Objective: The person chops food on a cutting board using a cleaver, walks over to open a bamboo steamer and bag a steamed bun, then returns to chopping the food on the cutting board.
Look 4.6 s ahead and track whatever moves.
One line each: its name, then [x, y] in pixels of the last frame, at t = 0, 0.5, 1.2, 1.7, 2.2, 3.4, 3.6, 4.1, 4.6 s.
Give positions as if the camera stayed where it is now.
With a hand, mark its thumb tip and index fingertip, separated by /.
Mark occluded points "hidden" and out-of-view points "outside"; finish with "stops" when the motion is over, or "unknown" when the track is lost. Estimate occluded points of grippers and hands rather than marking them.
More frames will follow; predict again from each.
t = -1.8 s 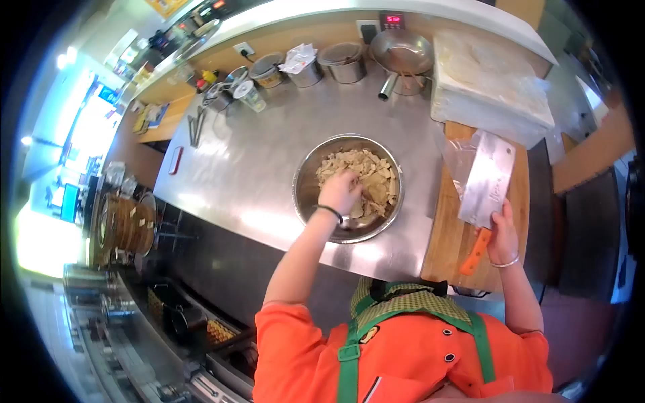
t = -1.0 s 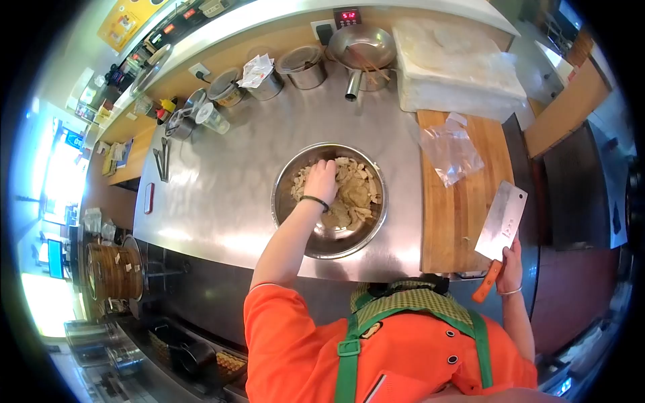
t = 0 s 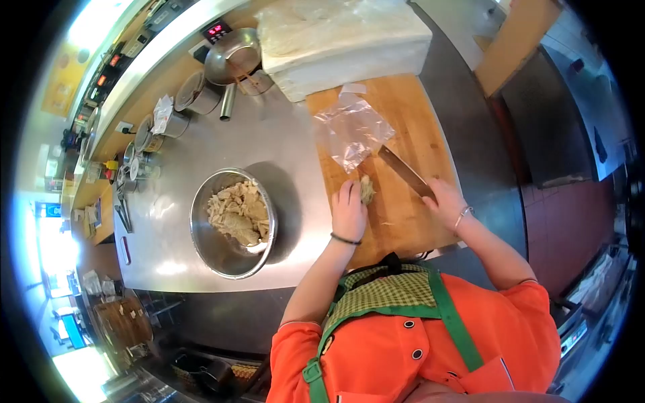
cleaver with orange handle: [407, 173] [425, 169] [386, 176] [374, 196] [359, 187] [376, 181] [371, 187] [379, 211] [366, 207]
chunk of beige food: [366, 189] [358, 184] [367, 187] [367, 187] [368, 186] [356, 193] [355, 202] [362, 209] [363, 208]
clear plastic bag: [354, 129] [355, 126] [248, 140] stops
left hand: [358, 202]/[360, 184] [341, 142]/[340, 133] [374, 204]/[356, 183] [375, 203]/[354, 187] [372, 201]/[356, 188] [356, 205]/[347, 190] [357, 215]/[347, 206] [370, 226]/[366, 215] [364, 221]/[359, 211]
right hand: [431, 194]/[429, 182] [445, 194]/[443, 182] [416, 206]/[413, 189] [413, 225]/[400, 206] [394, 211]/[391, 203] [407, 207]/[402, 193] [400, 214]/[399, 202] [408, 238]/[407, 228] [398, 232]/[391, 221]

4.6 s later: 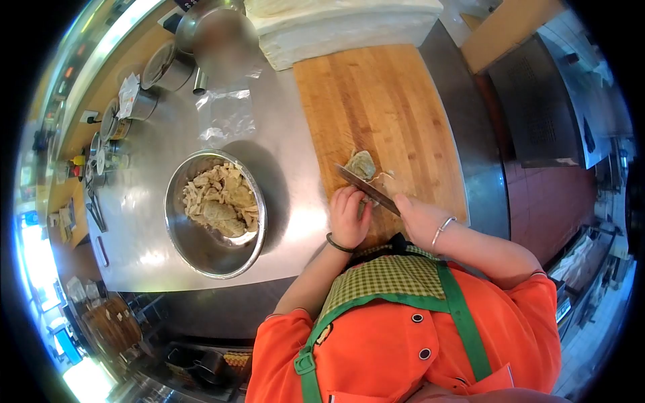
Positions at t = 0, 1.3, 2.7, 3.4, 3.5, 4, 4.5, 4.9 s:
cleaver with orange handle: [372, 190] [380, 191] [373, 202] [376, 194] [378, 192] [355, 199] [389, 212] [408, 194]
chunk of beige food: [365, 189] [363, 186] [365, 208] [363, 202] [366, 204] [367, 198] [368, 212] [387, 213]
left hand: [367, 204]/[363, 195] [368, 207]/[362, 194] [361, 224]/[357, 209] [361, 223]/[360, 204] [364, 224]/[362, 205] [364, 218]/[363, 207] [367, 222]/[363, 209] [379, 225]/[388, 204]
right hand: [408, 218]/[401, 205] [421, 211]/[411, 200] [406, 225]/[399, 208] [414, 222]/[401, 204] [414, 221]/[401, 202] [393, 226]/[386, 213] [419, 235]/[412, 218] [439, 218]/[434, 200]

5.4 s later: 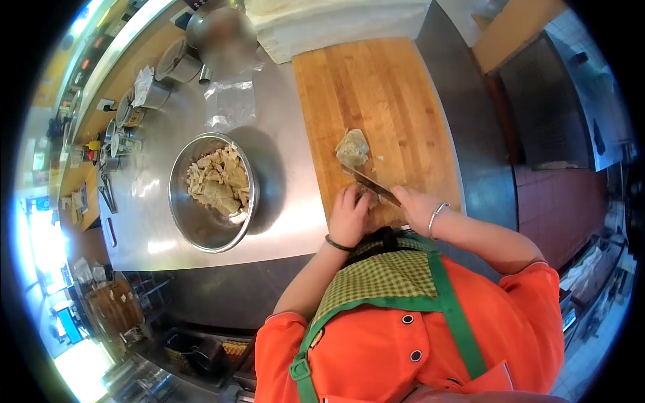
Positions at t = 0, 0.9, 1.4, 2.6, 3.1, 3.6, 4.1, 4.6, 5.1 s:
cleaver with orange handle: [374, 186] [367, 184] [365, 183] [346, 179] [350, 184] [349, 185] [352, 168] [331, 179] [340, 184]
chunk of beige food: [370, 196] [360, 194] [361, 188] [365, 180] [363, 182] [361, 183] stops
left hand: [369, 210]/[369, 194] [364, 208]/[358, 193] [359, 207]/[365, 197] [354, 207]/[359, 200] [353, 209]/[358, 199] [352, 208]/[356, 197] [351, 206]/[355, 197] [348, 211]/[353, 200] [345, 210]/[349, 198]
right hand: [407, 211]/[397, 192] [399, 216]/[391, 199] [398, 216]/[390, 199] [377, 214]/[371, 200] [384, 220]/[380, 208] [385, 217]/[380, 203] [379, 202]/[378, 188] [365, 207]/[357, 191] [371, 216]/[364, 202]

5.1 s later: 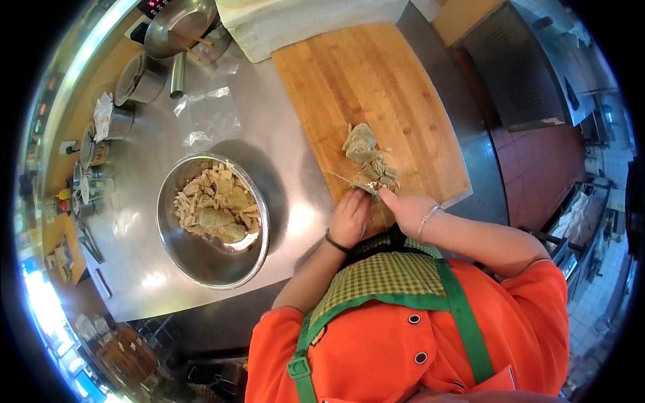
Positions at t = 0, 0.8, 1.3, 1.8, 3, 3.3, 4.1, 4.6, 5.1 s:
cleaver with orange handle: [357, 184] [360, 191] [354, 184] [351, 174] [351, 178] [345, 187] [373, 206] [387, 174] [352, 183]
chunk of beige food: [372, 178] [374, 180] [373, 180] [368, 161] [368, 158] [369, 164] [367, 144] [368, 193] [364, 192]
left hand: [365, 210]/[368, 197] [362, 213]/[365, 199] [362, 213]/[365, 202] [361, 216]/[367, 206] [357, 218]/[361, 206] [356, 219]/[360, 207] [352, 139]/[348, 128] [363, 216]/[367, 202] [366, 213]/[369, 203]
right hand: [396, 212]/[386, 198] [405, 219]/[393, 204] [398, 210]/[388, 197] [386, 205]/[378, 189] [386, 201]/[380, 185] [383, 215]/[373, 197] [406, 220]/[399, 206] [416, 197]/[413, 181] [390, 201]/[380, 189]

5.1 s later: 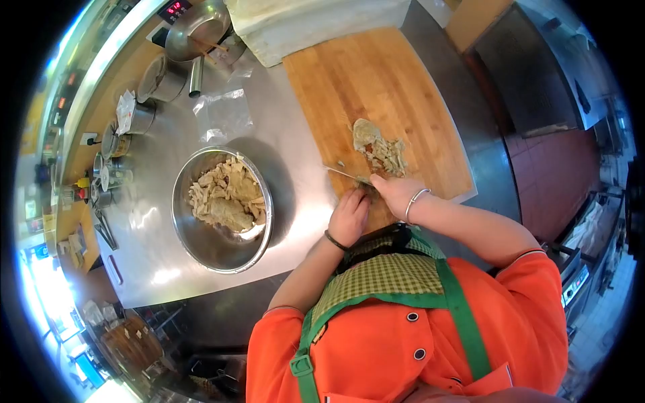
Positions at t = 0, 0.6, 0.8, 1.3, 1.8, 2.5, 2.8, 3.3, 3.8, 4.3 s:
cleaver with orange handle: [353, 177] [354, 188] [344, 180] [394, 169] [351, 178] [359, 172] [353, 186] [353, 189] [352, 190] [348, 192]
right hand: [388, 196]/[380, 184] [394, 211]/[384, 198] [378, 203]/[372, 189] [415, 197]/[417, 182] [390, 204]/[385, 193] [392, 195]/[384, 185] [396, 207]/[388, 198] [396, 208]/[386, 199] [394, 211]/[384, 201] [388, 213]/[380, 202]

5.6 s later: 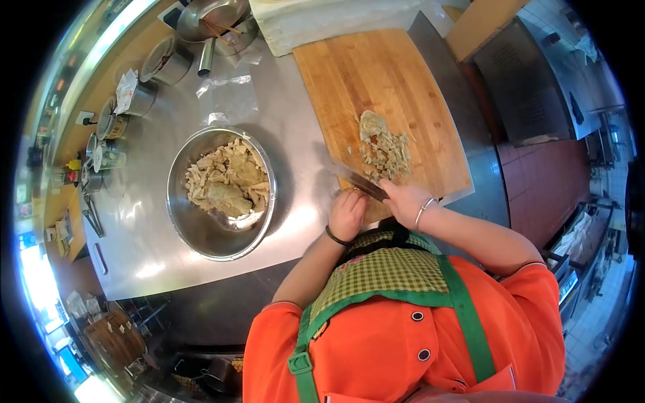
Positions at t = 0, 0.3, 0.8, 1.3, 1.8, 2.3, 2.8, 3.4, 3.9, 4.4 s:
cleaver with orange handle: [359, 180] [357, 160] [368, 188] [379, 161] [394, 144] [401, 146] [396, 155] [403, 153] [376, 160] [362, 162]
chunk of beige food: [382, 152] [382, 152] [382, 152] [351, 93] [378, 164] [384, 164] [381, 165] [362, 169] [357, 173] [363, 171]
left hand: [363, 207]/[367, 199] [365, 200]/[369, 191] [323, 137]/[321, 130] [355, 101]/[348, 87] [368, 171]/[371, 153] [376, 176]/[373, 154] [381, 179]/[379, 159] [359, 179]/[353, 159] [361, 182]/[350, 169] [361, 181]/[352, 169]
right hand: [389, 197]/[385, 184] [380, 187]/[379, 172] [395, 208]/[392, 193] [401, 181]/[400, 165] [415, 169]/[414, 149] [419, 172]/[421, 157] [420, 183]/[420, 168] [425, 178]/[426, 161] [409, 185]/[406, 171] [410, 186]/[400, 175]

